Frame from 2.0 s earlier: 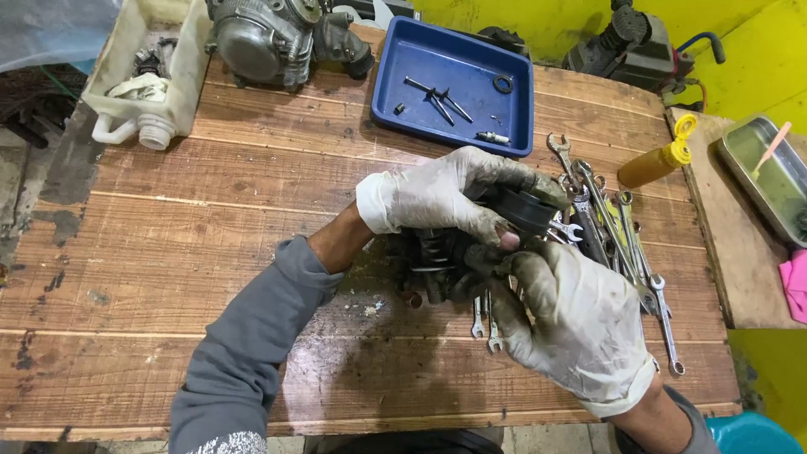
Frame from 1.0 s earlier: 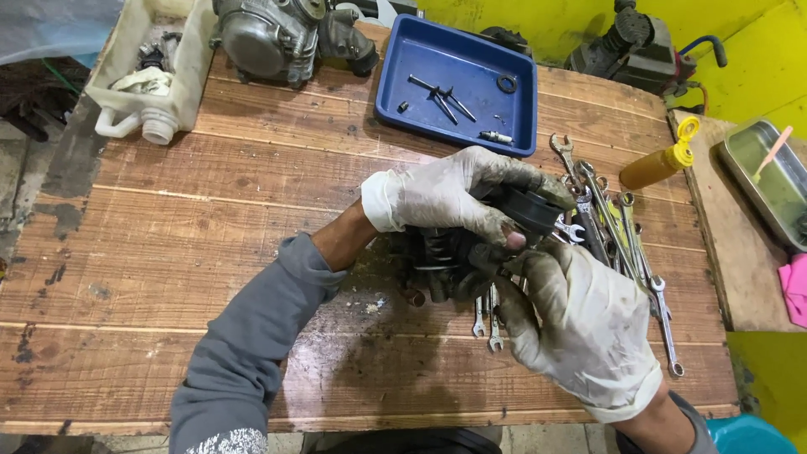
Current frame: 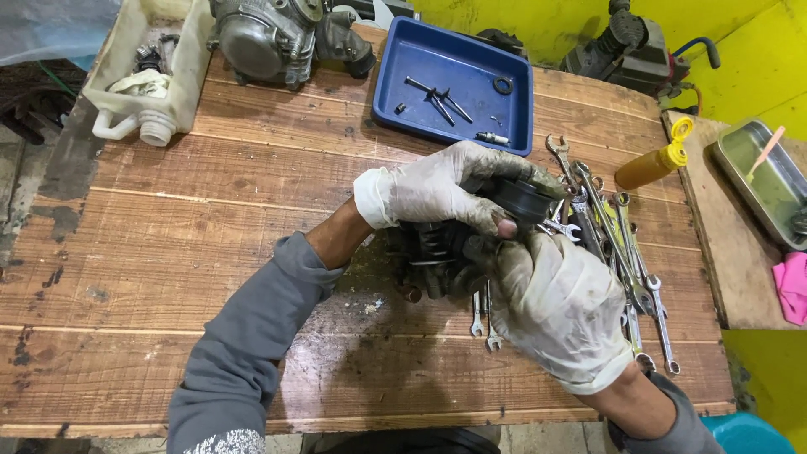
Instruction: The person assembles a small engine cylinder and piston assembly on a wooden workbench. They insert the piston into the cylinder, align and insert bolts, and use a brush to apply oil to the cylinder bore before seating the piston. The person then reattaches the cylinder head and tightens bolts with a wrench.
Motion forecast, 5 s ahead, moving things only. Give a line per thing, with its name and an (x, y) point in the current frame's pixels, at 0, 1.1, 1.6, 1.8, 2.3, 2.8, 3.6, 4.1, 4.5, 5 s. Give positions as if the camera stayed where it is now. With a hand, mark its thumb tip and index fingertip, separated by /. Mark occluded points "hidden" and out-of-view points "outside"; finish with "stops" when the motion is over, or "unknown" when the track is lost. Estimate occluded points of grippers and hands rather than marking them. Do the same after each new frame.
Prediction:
left hand: (512, 234)/(558, 189) (515, 239)/(562, 193) (516, 238)/(563, 193) (515, 239)/(562, 195) (513, 240)/(560, 193) (514, 238)/(560, 194) (515, 241)/(560, 195) (512, 233)/(552, 189) (509, 227)/(555, 184) (512, 226)/(549, 172)
right hand: (505, 259)/(516, 246) (518, 272)/(513, 247) (507, 276)/(512, 249) (515, 269)/(515, 250) (511, 270)/(512, 243) (507, 273)/(509, 238) (499, 264)/(519, 272) (503, 268)/(507, 243) (514, 255)/(509, 245) (510, 271)/(520, 231)

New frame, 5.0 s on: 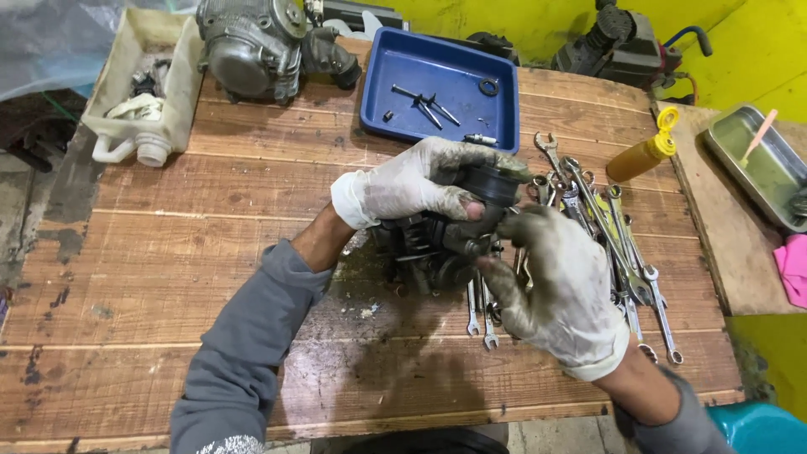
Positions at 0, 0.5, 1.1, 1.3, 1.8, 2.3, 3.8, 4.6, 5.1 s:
finned cylinder head with black rubber intake: (446, 235) (471, 229) (464, 242) (455, 245) (456, 243) (458, 242) (453, 235) (436, 243) (425, 236)
steel flange bolt: (494, 246) (457, 251) (412, 258) (404, 252) (406, 253) (404, 258) (400, 254) (396, 254) (393, 254)
left hand: (487, 223)/(522, 168) (493, 255)/(477, 146) (453, 270)/(463, 210) (451, 269)/(460, 214) (448, 276)/(459, 203) (448, 276)/(456, 206) (436, 278)/(448, 204) (435, 277)/(446, 216) (431, 275)/(443, 201)
right hand: (491, 267)/(500, 227) (452, 277)/(515, 221) (467, 341)/(510, 263) (469, 347)/(497, 270) (439, 328)/(481, 278) (508, 131)/(509, 106) (506, 75)/(514, 67) (493, 283)/(492, 271) (470, 262)/(473, 253)

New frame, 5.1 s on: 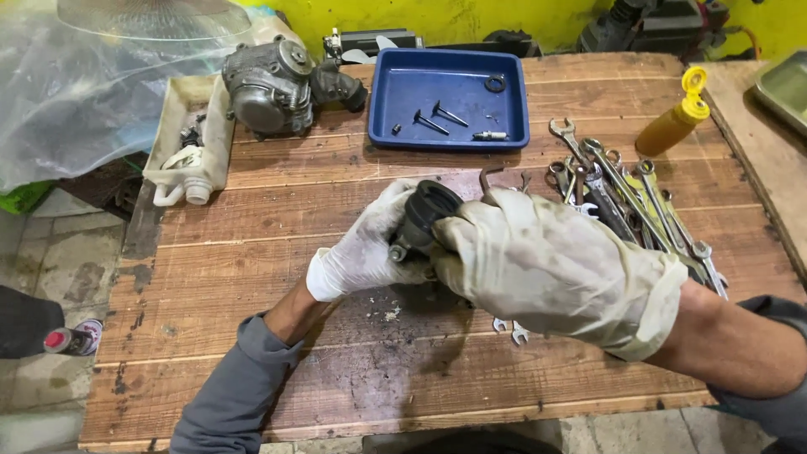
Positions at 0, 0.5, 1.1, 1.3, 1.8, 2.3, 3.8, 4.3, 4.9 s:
finned cylinder head with black rubber intake: (426, 233) (427, 243) (447, 235) (449, 229) (449, 226) (448, 221) (440, 228) (449, 232) (464, 237)
steel flange bolt: (397, 253) (395, 253) (401, 247) (405, 246) (411, 246) (412, 246) (416, 256) (440, 262) (454, 269)
left hand: (436, 270)/(438, 198) (438, 265)/(436, 197) (445, 255)/(440, 208) (446, 253)/(440, 209) (455, 251)/(448, 207) (455, 256)/(449, 206) (452, 258)/(446, 204) (465, 245)/(440, 203) (476, 252)/(449, 207)
right hand: (460, 251)/(465, 243) (448, 238)/(446, 232) (480, 245)/(473, 205) (478, 240)/(470, 200) (475, 244)/(470, 209) (490, 284)/(488, 238) (467, 246)/(472, 236) (487, 238)/(498, 217) (504, 258)/(508, 229)

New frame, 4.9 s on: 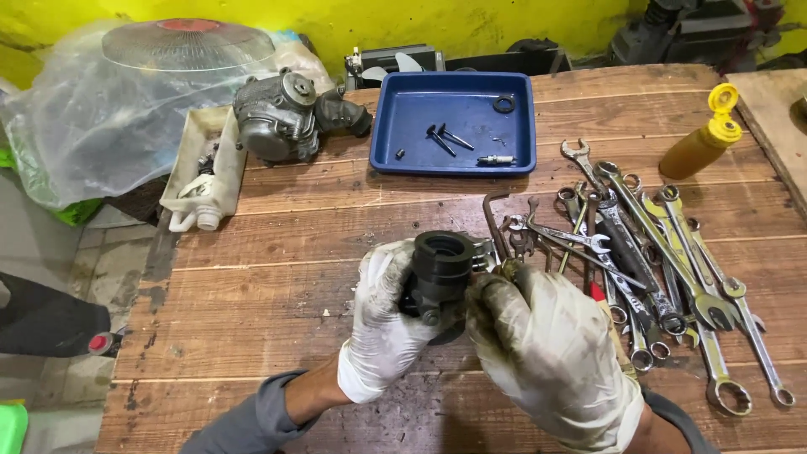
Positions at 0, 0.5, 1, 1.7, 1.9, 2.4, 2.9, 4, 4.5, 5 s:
finned cylinder head with black rubber intake: (443, 284) (446, 276) (446, 272) (438, 269) stops
steel flange bolt: (430, 318) (431, 308) (423, 299) stops
left hand: (456, 299)/(426, 253) (456, 294)/(430, 246) (461, 286)/(426, 241) (456, 287)/(428, 243) (458, 288)/(429, 244) (457, 299)/(434, 241) stops
right hand: (479, 312)/(480, 283) (483, 303)/(482, 273) (625, 301)/(606, 281) (471, 279)/(483, 259) (468, 283)/(481, 259) (472, 281)/(486, 260) stops

